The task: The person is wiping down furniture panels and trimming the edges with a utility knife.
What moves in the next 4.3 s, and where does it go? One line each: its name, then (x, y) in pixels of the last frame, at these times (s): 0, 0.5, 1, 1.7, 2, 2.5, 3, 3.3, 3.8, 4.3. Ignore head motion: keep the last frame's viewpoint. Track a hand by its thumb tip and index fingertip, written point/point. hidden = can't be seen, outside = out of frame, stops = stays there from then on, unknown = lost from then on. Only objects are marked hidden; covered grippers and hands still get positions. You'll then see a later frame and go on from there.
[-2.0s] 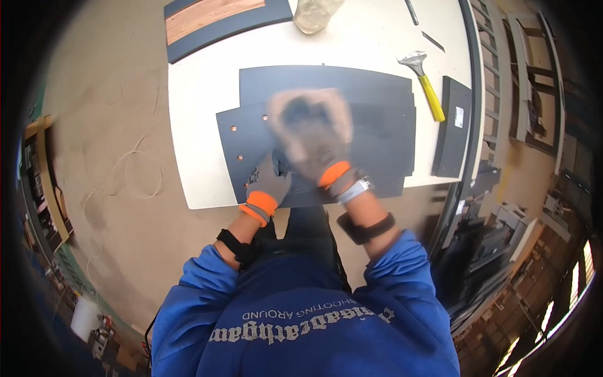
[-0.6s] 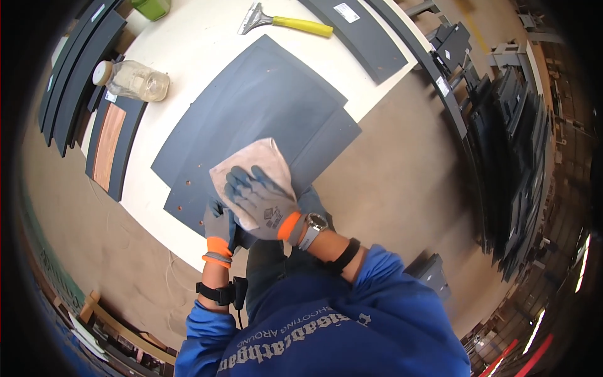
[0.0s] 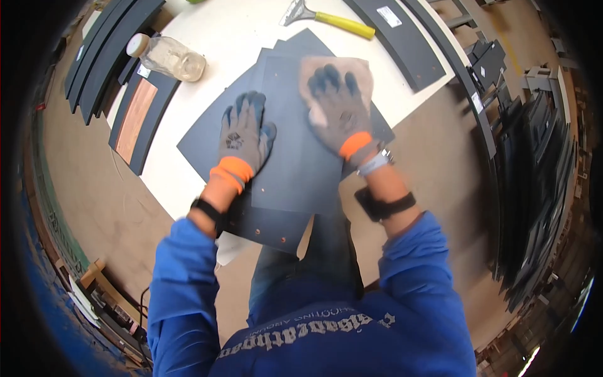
pinkish wiping cloth: (336, 83) (320, 171) (316, 187) (282, 186) (320, 187) (315, 181) (321, 133) (335, 130) (338, 62) (403, 101)
dark grey panel with a narrow groove and label: (297, 137) (302, 139) (305, 136) (309, 128) (305, 132) (305, 134) (283, 132) (303, 125) (303, 127) (302, 117)
left hand: (266, 126)/(254, 99) (310, 109)/(314, 77) (317, 113)/(320, 78) (319, 115)/(323, 82) (317, 114)/(322, 80) (313, 116)/(321, 81) (279, 109)/(276, 85) (278, 152)/(255, 130) (282, 168)/(260, 142) (340, 167)/(290, 143)
right hand: (313, 112)/(313, 81) (316, 215)/(300, 196) (318, 234)/(296, 211) (273, 225)/(253, 209) (324, 231)/(306, 219) (315, 230)/(292, 209) (296, 167)/(291, 138) (298, 155)/(300, 127) (318, 70)/(317, 64) (421, 76)/(409, 84)

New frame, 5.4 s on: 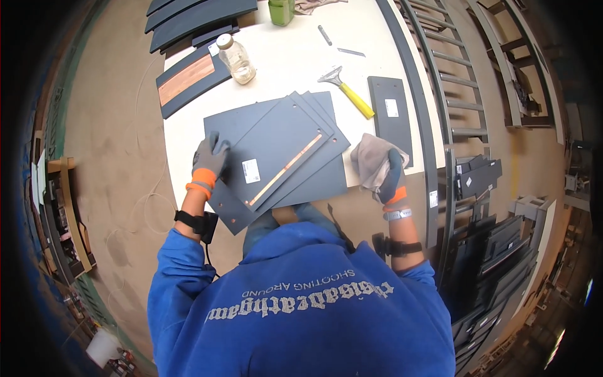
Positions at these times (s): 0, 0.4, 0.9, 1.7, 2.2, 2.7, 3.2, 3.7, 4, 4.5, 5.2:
pinkish wiping cloth: (374, 160) (328, 127) (321, 120) (327, 131) (302, 107) (270, 132) (250, 152) (233, 167) (254, 131) (323, 107) (325, 128)
dark grey panel with a narrow groove and label: (273, 154) (276, 154) (278, 154) (271, 153) (275, 158) (282, 162) (287, 160) (282, 162) (287, 162) (277, 152) (275, 149)
right hand: (391, 149)/(375, 145) (310, 131)/(314, 108) (306, 141)/(305, 117) (311, 153)/(312, 127) (288, 133)/(287, 107) (257, 163)/(252, 143) (248, 173)/(234, 159) (235, 191)/(220, 175) (246, 160)/(238, 140) (322, 100)/(314, 103) (294, 139)/(312, 121)

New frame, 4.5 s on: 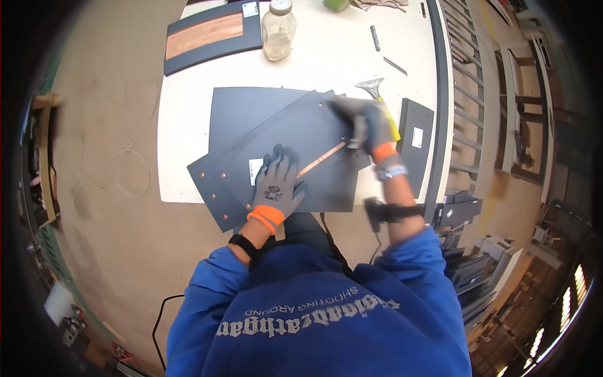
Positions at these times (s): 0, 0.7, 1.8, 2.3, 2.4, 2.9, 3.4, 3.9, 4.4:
pinkish wiping cloth: (353, 118) (347, 140) (263, 206) (256, 200) (240, 187) (254, 201) (239, 236) (294, 261) (271, 239)
dark grey panel with a narrow groove and label: (287, 151) (286, 146) (287, 143) (283, 142) (283, 143) (284, 143) (282, 140) (284, 150) (227, 199)
left hand: (302, 190)/(294, 163) (276, 125)/(256, 117) (273, 120)/(256, 112) (270, 118)/(253, 109) (270, 121)/(253, 113) (271, 119)/(253, 114) (265, 113)/(256, 107) (267, 114)/(264, 108) (176, 169)/(190, 172)
right hand: (356, 110)/(343, 109) (311, 142)/(334, 128) (234, 219)/(244, 196) (228, 211)/(233, 190) (208, 204)/(210, 186) (223, 215)/(229, 195) (239, 232)/(240, 238) (317, 259)/(306, 248) (293, 207)/(278, 204)

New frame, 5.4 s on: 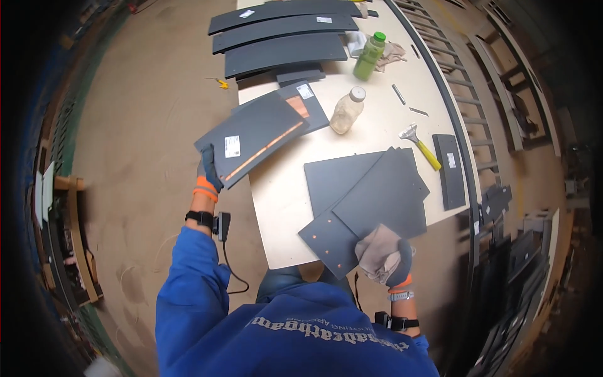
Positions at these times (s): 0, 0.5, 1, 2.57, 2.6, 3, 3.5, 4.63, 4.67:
pinkish wiping cloth: (379, 253) (369, 274) (370, 260) (424, 232) (426, 231) (421, 217) (371, 230) (362, 222) (365, 220)
dark grey panel with a narrow groove and label: (253, 138) (283, 117) (276, 115) stops
clear plastic bottle with white cap: (348, 111) (348, 111) (348, 111) (343, 114) (343, 113) (400, 137) (394, 208) (368, 202) (368, 202)
left hand: (208, 145)/(220, 144) (239, 117)/(240, 125) (272, 126)/(264, 128) (350, 122)/(326, 109) (351, 121)/(327, 109) (403, 158)/(388, 126) (380, 218)/(389, 186) (370, 228)/(354, 181) (371, 228)/(354, 181)
right hand: (404, 241)/(383, 234) (401, 270)/(378, 262) (401, 263)/(380, 242) (448, 236)/(433, 225) (450, 236)/(436, 226) (455, 199)/(424, 191) (364, 235)/(368, 199) (391, 203)/(358, 183) (398, 202)/(365, 183)

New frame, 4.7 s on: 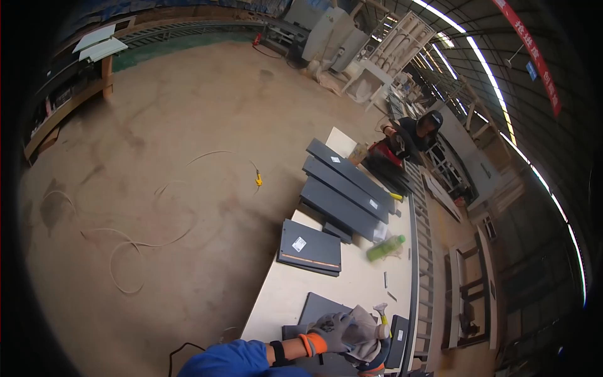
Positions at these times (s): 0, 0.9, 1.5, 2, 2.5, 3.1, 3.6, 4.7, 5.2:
pinkish wiping cloth: (363, 337) (378, 362) (399, 367) (398, 363) (396, 361) (369, 344) (368, 366) stops
clear plastic bottle with white cap: (358, 332) (366, 349) (382, 343) (386, 335) (383, 335) (354, 318) (379, 296) stops
long dark grey panel: (388, 168) (388, 168) (388, 168) (388, 168) (388, 168) (388, 168) (388, 168) (322, 249) (317, 255)
left hand: (350, 349)/(351, 317) (352, 362)/(354, 337) (355, 345)/(381, 332) (360, 333)/(387, 327) (362, 331)/(379, 328) (334, 328)/(346, 301) (378, 308)/(370, 288) (326, 235)/(318, 231) (321, 233)/(325, 231)
right hand: (391, 330)/(371, 317) (385, 357)/(372, 343) (399, 359)/(375, 351) (394, 352)/(371, 341) (387, 347)/(360, 338) (356, 343)/(346, 333) outside/(367, 366) outside/(360, 371) outside/(363, 375)

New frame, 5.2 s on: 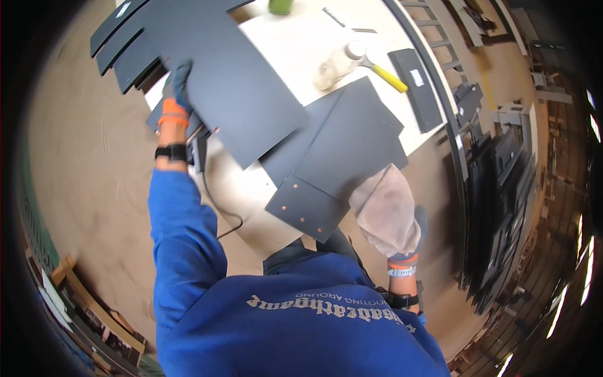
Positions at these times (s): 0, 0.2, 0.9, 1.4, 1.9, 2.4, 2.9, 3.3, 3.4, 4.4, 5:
pinkish wiping cloth: (385, 209) (402, 203) (380, 149) (408, 135) (408, 135) hidden hidden hidden hidden hidden hidden
long dark grey panel: (224, 75) (212, 104) (237, 257) (310, 208) (356, 153) (345, 150) (346, 157) (346, 156) (350, 153) (397, 125) (397, 125)
thin utility knife blade: (364, 30) (364, 30) (364, 30) (364, 30) (364, 30) (356, 32) (349, 34) (344, 35) (343, 35) hidden hidden
yellow-handled scraper: (381, 73) (381, 73) (381, 73) (381, 73) (381, 73) (381, 73) (381, 73) (381, 73) (381, 73) (380, 70) (378, 55)
left hand: (185, 73)/(189, 62) (166, 98)/(179, 87) (220, 297)/(197, 278) (285, 243)/(280, 223) (374, 173)/(378, 191) (379, 163)/(382, 178) (356, 213)/(366, 219) (364, 194)/(370, 203) unknown
right hand: (422, 209)/(398, 196) (433, 206)/(413, 192) (357, 152)/(360, 125) (394, 204)/(387, 181) (430, 125)/(416, 127) (406, 93)/(406, 91) (352, 36)/(351, 31) (352, 38)/(349, 36) (353, 39)/(348, 36) (360, 74)/(364, 72) (358, 63)/(362, 60)

